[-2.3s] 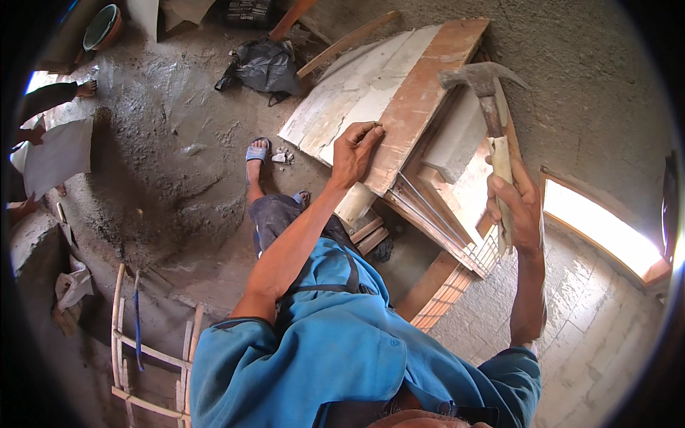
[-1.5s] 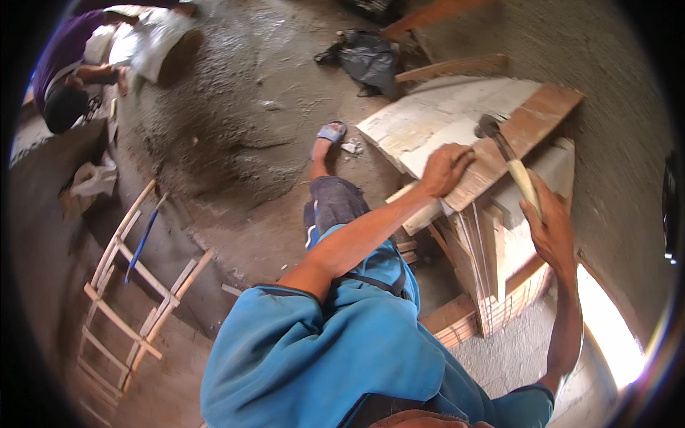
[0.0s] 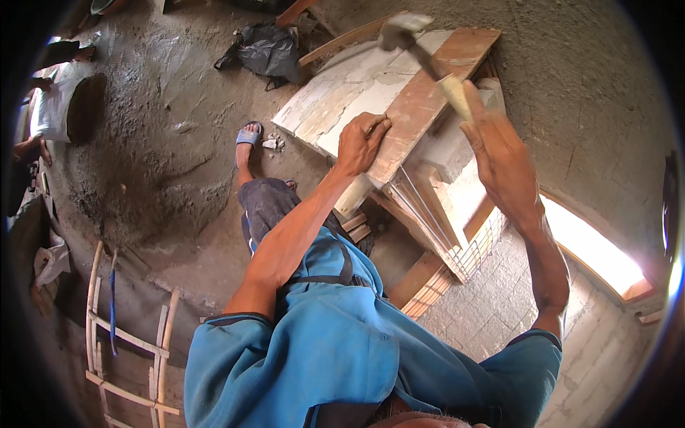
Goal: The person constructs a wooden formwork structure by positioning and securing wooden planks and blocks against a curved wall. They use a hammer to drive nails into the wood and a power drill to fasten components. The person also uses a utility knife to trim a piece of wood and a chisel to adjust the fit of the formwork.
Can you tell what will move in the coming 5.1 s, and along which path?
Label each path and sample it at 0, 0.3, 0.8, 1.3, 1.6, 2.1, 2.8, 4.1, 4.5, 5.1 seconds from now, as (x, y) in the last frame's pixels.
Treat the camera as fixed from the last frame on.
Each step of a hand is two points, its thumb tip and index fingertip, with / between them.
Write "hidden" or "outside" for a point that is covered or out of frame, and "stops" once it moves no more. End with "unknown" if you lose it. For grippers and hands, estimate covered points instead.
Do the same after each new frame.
claw hammer with pale handle: (441, 77) (428, 103) (437, 69) (424, 79) (429, 98) (517, 297) (415, 323) (330, 337) (340, 344) (334, 329)
left hand: (389, 124)/(386, 120) (392, 125)/(388, 122) (354, 122)/(353, 117) (358, 127)/(354, 119) (361, 128)/(358, 121) (417, 138)/(394, 105) (388, 111)/(379, 105) (204, 265)/(200, 265) (233, 255)/(231, 257) (382, 213)/(382, 182)
right hand: (465, 134)/(465, 89) (459, 149)/(453, 107) (458, 137)/(458, 87) (444, 143)/(439, 98) (455, 148)/(454, 108) (496, 312)/(506, 297) (401, 337)/(401, 325) (321, 354)/(326, 343) (330, 356)/(329, 350) (331, 344)/(323, 337)

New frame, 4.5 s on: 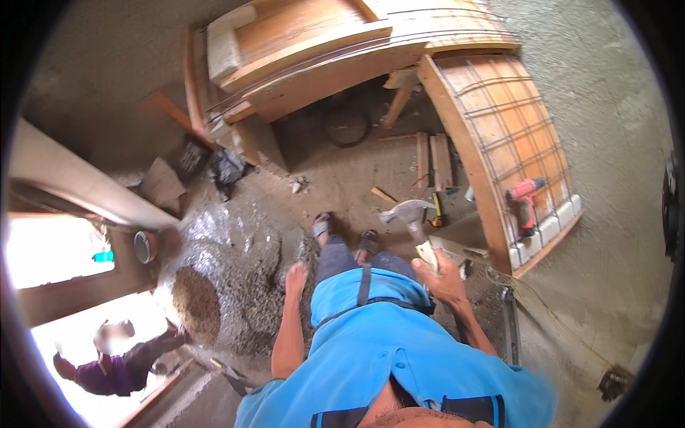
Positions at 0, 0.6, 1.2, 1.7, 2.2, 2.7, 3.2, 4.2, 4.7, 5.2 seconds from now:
claw hammer with pale handle: (420, 238) (393, 212) (427, 252) (396, 292) (397, 304) (416, 308) (415, 287) (408, 220) (447, 212) (443, 202)
small whitish plywood piece: hidden (429, 346) (429, 346) (429, 346) (429, 346) (419, 348) (413, 317) (329, 229) (307, 250) (275, 232)
left hand: (300, 263)/(305, 267) (276, 118)/(262, 114) (400, 251)/(404, 272) (402, 278)/(400, 281) (398, 304)/(394, 300) (410, 311)/(407, 302) (408, 312)/(399, 316) (330, 237)/(318, 238) (307, 259)/(299, 252) (251, 227)/(263, 219)
right hand: (415, 263)/(423, 259) (391, 246)/(397, 250) (399, 280)/(409, 269) (433, 326)/(428, 324) (424, 345)/(425, 348) (420, 345)/(424, 349) (417, 315)/(418, 307) (397, 228)/(400, 229) (448, 218)/(446, 217) (437, 212)/(435, 210)

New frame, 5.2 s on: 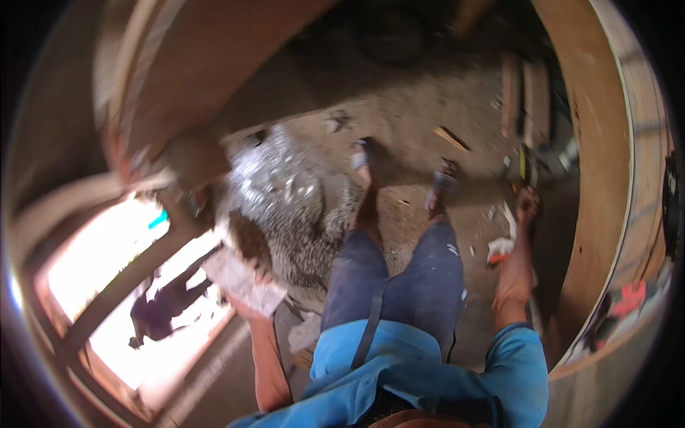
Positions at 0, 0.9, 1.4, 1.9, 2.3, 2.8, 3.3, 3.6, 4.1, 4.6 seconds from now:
claw hammer with pale handle: (530, 182) (462, 112) stops
small whitish plywood piece: (244, 282) (212, 241) (154, 151) (167, 142) (161, 145) (171, 148) (188, 158) stops
left hand: (217, 277)/(240, 245) (184, 255)/(202, 228) (144, 174)/(169, 156) (163, 155)/(167, 153) (160, 156)/(155, 156) (182, 154)/(168, 160) (201, 167)/(181, 166) (194, 163)/(178, 164) (203, 167)/(183, 165) (206, 165)/(183, 163)
right hand: (519, 183)/(517, 179) (355, 193)/(356, 161) (170, 138)/(170, 120) (190, 123)/(194, 111) (188, 126)/(188, 116) (193, 130)/(183, 120) (204, 140)/(195, 127) (201, 132)/(196, 120) (199, 136)/(189, 120) (193, 132)/(181, 117)

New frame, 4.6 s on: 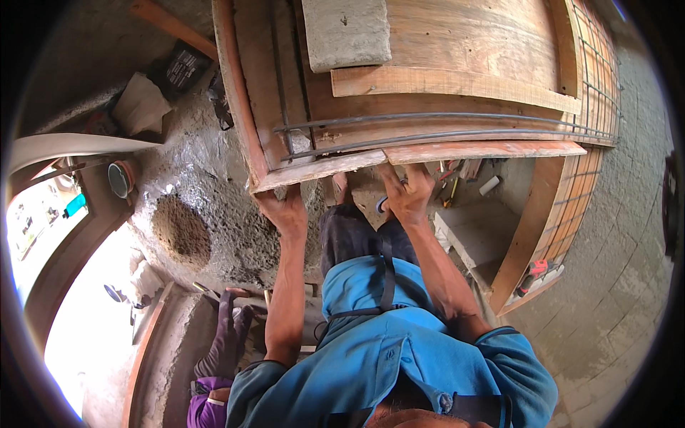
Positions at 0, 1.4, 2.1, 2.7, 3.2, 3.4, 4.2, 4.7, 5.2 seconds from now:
small whitish plywood piece: (318, 170) (300, 157) (311, 158) (312, 167) (306, 176) (312, 178) (329, 173) (325, 165) (322, 184)
left hand: (293, 176)/(259, 169) (274, 164)/(244, 154) (281, 164)/(253, 154) (287, 169)/(260, 158) (279, 175)/(261, 163) (270, 182)/(255, 168) (295, 181)/(272, 165) (294, 171)/(252, 158) (295, 190)/(268, 172)
right hand: (382, 163)/(391, 149) (396, 186)/(403, 177) (393, 192)/(397, 182) (391, 191)/(395, 179) (391, 191)/(394, 179) (392, 191)/(393, 179) (396, 188)/(398, 178) (396, 191)/(415, 175) (364, 198)/(363, 186)

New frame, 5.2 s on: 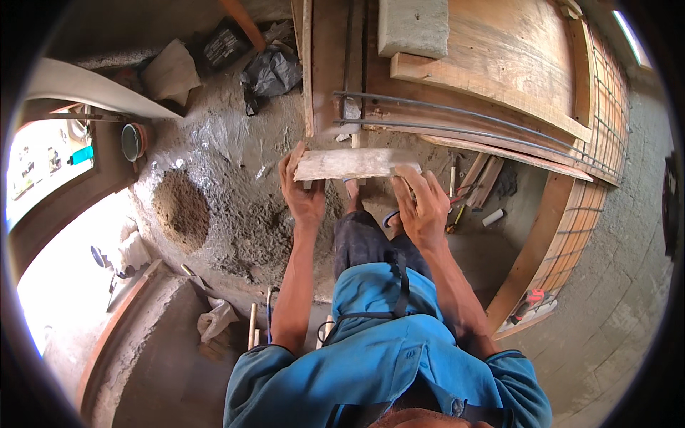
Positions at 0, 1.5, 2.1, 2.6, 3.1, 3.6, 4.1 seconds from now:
small whitish plywood piece: (356, 164) (435, 213) (451, 263) (479, 284) (416, 245) (399, 190) (407, 166)
left hand: (324, 170)/(304, 144) (327, 127)/(323, 126) (316, 185)/(307, 153) (486, 281)/(469, 259) (422, 241)/(403, 231) (409, 183)/(395, 177) (416, 165)/(400, 150)
right hand: (397, 181)/(400, 166) (465, 237)/(472, 231) (462, 279)/(464, 274) (480, 306)/(480, 298) (442, 271)/(438, 269) (434, 223)/(430, 224) (449, 176)/(457, 174)

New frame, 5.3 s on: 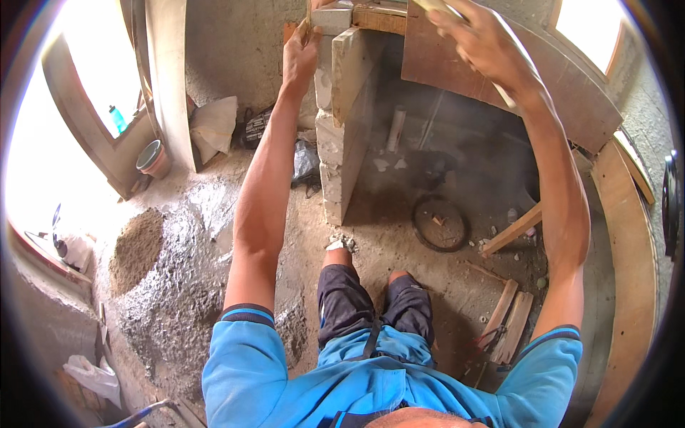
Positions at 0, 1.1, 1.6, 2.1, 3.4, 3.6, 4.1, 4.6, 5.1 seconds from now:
claw hammer with pale handle: (437, 9) outside (414, 1) (394, 14) (371, 9) outside (366, 3) (387, 18) outside
left hand: (322, 28)/(315, 19) (330, 30)/(312, 16) (330, 30)/(314, 16) (330, 30)/(313, 15) (334, 31)/(314, 18) (331, 30)/(314, 17) (335, 32)/(311, 16) stops
right hand: (431, 16)/outside (414, 7)/outside (417, 15)/outside (409, 22)/(403, 3) (382, 16)/outside (385, 15)/outside (377, 21)/outside (397, 38)/(395, 14) (421, 16)/outside

